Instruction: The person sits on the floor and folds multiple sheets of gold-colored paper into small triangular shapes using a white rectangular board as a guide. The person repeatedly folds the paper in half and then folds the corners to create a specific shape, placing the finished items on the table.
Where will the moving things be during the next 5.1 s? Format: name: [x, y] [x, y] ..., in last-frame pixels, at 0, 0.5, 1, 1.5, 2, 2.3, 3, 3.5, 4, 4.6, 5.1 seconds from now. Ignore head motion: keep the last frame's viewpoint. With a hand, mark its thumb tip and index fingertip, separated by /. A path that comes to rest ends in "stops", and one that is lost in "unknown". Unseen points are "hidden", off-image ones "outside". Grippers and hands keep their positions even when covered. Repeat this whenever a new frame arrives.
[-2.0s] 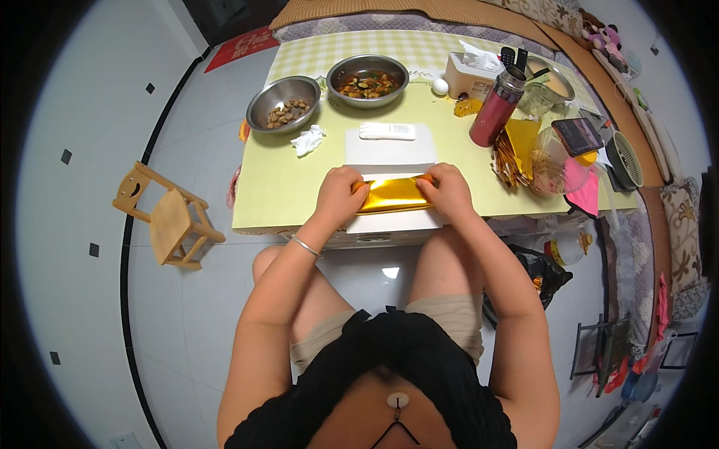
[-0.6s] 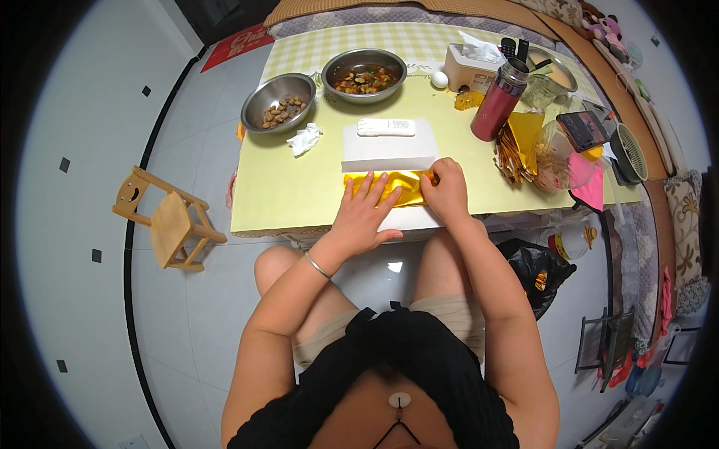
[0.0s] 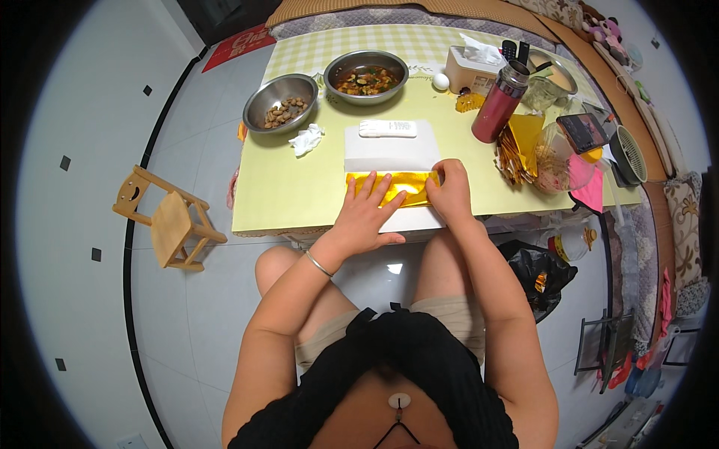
gold foil paper sheet: [393, 190] [392, 192] [389, 179] [387, 176] [386, 176] [384, 175] [381, 187] [384, 193] stops
left hand: [403, 238]/[403, 192] [387, 247]/[376, 193] [390, 203]/[388, 191] [406, 198]/[398, 197] [394, 188]/[387, 195] [396, 188]/[388, 195] [349, 202]/[359, 193] [368, 199]/[365, 183] [372, 192]/[368, 170] [372, 190]/[368, 170] [363, 193]/[357, 175]
right hand: [431, 180]/[436, 169] [413, 225]/[418, 186] [423, 207]/[422, 194] [425, 190]/[428, 182] [418, 178]/[425, 171] [404, 197]/[401, 172] [404, 232]/[391, 205] [387, 206]/[396, 205] [387, 206]/[397, 207] [388, 203]/[381, 184] [387, 204]/[377, 189]

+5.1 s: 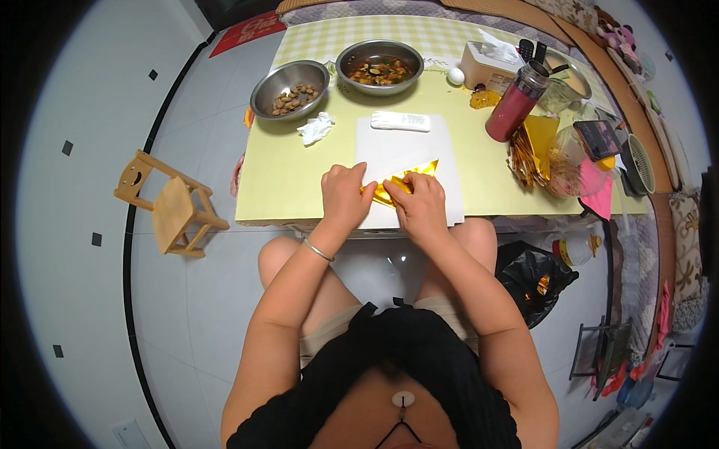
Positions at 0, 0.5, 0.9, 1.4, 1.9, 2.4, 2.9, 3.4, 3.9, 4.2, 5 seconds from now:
gold foil paper sheet: [391, 189] [390, 191] [400, 191] [402, 191] [402, 190] [399, 197] [388, 161] [395, 169] [467, 166] [528, 142] [541, 134]
left hand: [372, 186]/[367, 167] [376, 198]/[375, 192] [373, 187]/[364, 168] [385, 210]/[384, 181] [392, 244]/[393, 201] [363, 199]/[366, 188] [347, 176]/[346, 173] [352, 182]/[353, 172] [422, 184]/[418, 184] [498, 168]/[494, 169] [451, 194]/[442, 178]
right hand: [397, 198]/[388, 182] [400, 197]/[392, 176] [416, 164]/[401, 134] [418, 185]/[408, 162] [416, 208]/[415, 160] [430, 193]/[427, 177] [428, 169]/[429, 164] [437, 177]/[433, 176] [511, 182]/[509, 172] [556, 214]/[548, 205] [493, 220]/[490, 212]

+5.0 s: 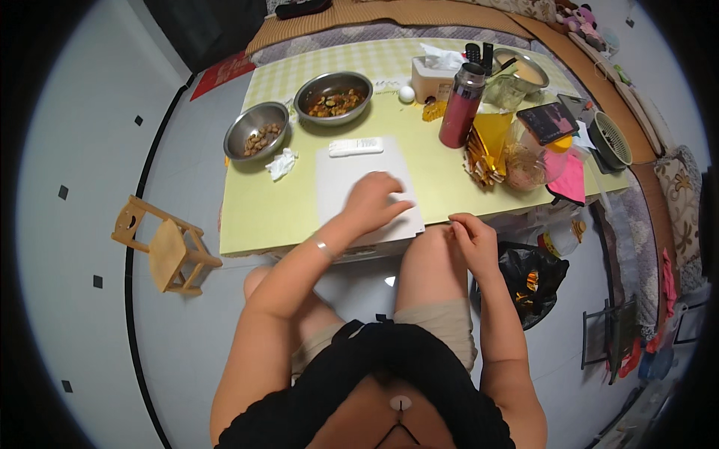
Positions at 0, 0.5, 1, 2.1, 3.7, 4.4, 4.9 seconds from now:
left hand: [409, 207]/[399, 192] [341, 247]/[341, 235] [338, 212]/[336, 210] [335, 194]/[340, 172] [321, 189]/[322, 188] [330, 198]/[324, 206] [329, 204]/[321, 208]
right hand: [454, 224]/[452, 218] [408, 242]/[398, 217] [404, 206]/[406, 193] [401, 180]/[414, 173] [401, 168]/[400, 170] [406, 183]/[411, 190] [407, 185]/[412, 192]

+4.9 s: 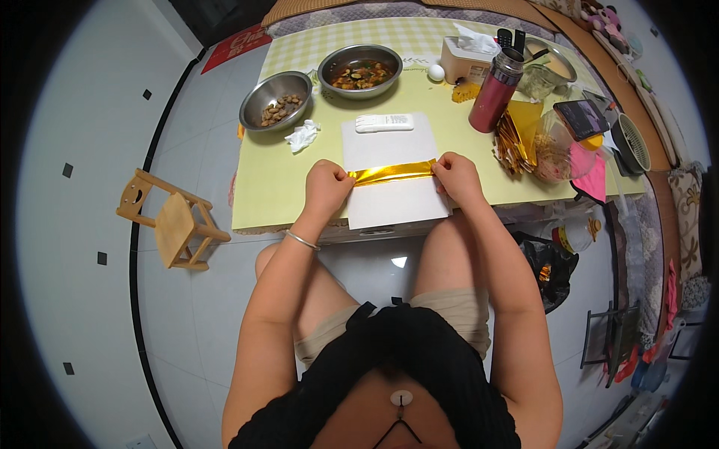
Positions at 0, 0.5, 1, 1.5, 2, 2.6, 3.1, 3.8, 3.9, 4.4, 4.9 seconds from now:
folded white-backed foil strip: [391, 172] [391, 172] [388, 174] [399, 174] [385, 152] [357, 183] [365, 158] [365, 158] [365, 158] [375, 154] [378, 161]
gold foil paper sheet: [393, 192] [393, 192] [393, 192] [393, 192] [396, 179] [399, 174] [397, 177] [389, 178] [388, 179] [391, 180] [381, 185]
left hand: [351, 180]/[342, 184] [372, 186]/[391, 174] [342, 208]/[353, 177] [390, 185]/[380, 183] [375, 161]/[374, 162] [347, 184]/[360, 177] [400, 234]/[389, 186] [371, 239]/[372, 202] [376, 241]/[371, 192] [356, 184]/[356, 161] [366, 204]/[360, 177]
right hand: [434, 166]/[438, 173] [416, 177]/[417, 154] [426, 187]/[426, 167] [424, 174]/[426, 172] [421, 177]/[418, 132] [427, 177]/[412, 152] [415, 213]/[412, 198] [411, 227]/[407, 209] [411, 227]/[405, 207] [408, 228]/[405, 216] [406, 214]/[410, 204]

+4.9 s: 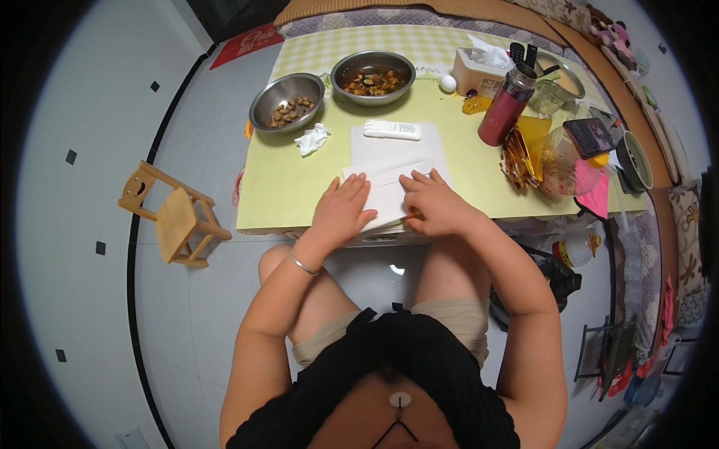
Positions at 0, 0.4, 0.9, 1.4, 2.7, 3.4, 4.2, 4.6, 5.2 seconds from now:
folded white-backed foil strip: [388, 169] [385, 164] [385, 164] [385, 164] [385, 164] [393, 152] stops
gold foil paper sheet: [393, 194] [388, 201] [391, 187] [393, 185] [392, 183] [397, 177] [387, 169] stops
left hand: [372, 211]/[368, 183] [370, 203]/[365, 196] [357, 193]/[348, 193] [406, 232]/[391, 186] [400, 246]/[393, 194] [375, 194]/[376, 182] [393, 179]/[387, 185] [396, 176]/[387, 182] [376, 188]/[373, 181]
right hand: [412, 223]/[416, 213] [408, 205]/[412, 196] [413, 167]/[423, 168] [414, 166]/[425, 168] [399, 215]/[404, 178] [428, 190]/[427, 183] [416, 169]/[424, 168] [402, 204]/[403, 170] [395, 224]/[388, 185]

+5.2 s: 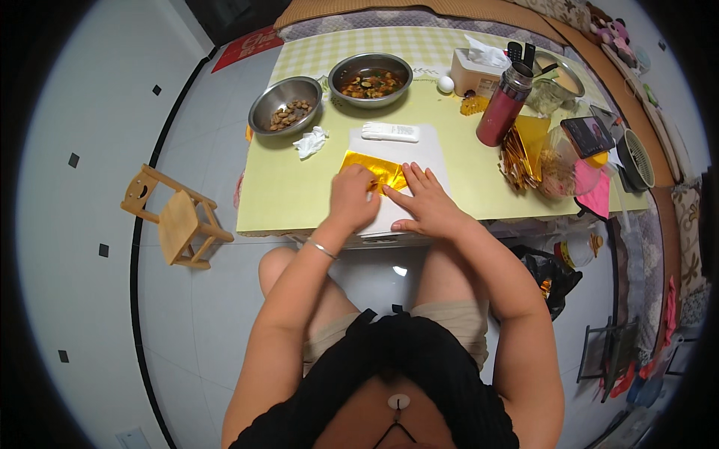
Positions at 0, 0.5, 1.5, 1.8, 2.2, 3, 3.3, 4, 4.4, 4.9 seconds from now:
folded white-backed foil strip: [388, 152] [377, 169] [380, 176] [381, 176] [379, 176] [386, 175] hidden hidden hidden hidden
gold foil paper sheet: [384, 174] [381, 192] [384, 195] [384, 195] [382, 195] [394, 195] [396, 198] [392, 204] [385, 203] [378, 176]
left hand: [375, 190]/[372, 183] [353, 213]/[362, 206] [359, 199]/[353, 184] [359, 199]/[354, 184] [356, 215]/[355, 210] [374, 196]/[366, 187] [386, 209]/[386, 186] [365, 228]/[364, 204] [348, 204]/[350, 194] [336, 193]/[336, 190]
right hand: [394, 225]/[387, 187] [416, 221]/[402, 203] [388, 206]/[398, 205] [387, 205]/[380, 191] [386, 208]/[378, 192] [411, 168]/[389, 142] [405, 190]/[390, 171] [421, 214]/[412, 180] [417, 207]/[413, 188] [418, 182]/[419, 179]

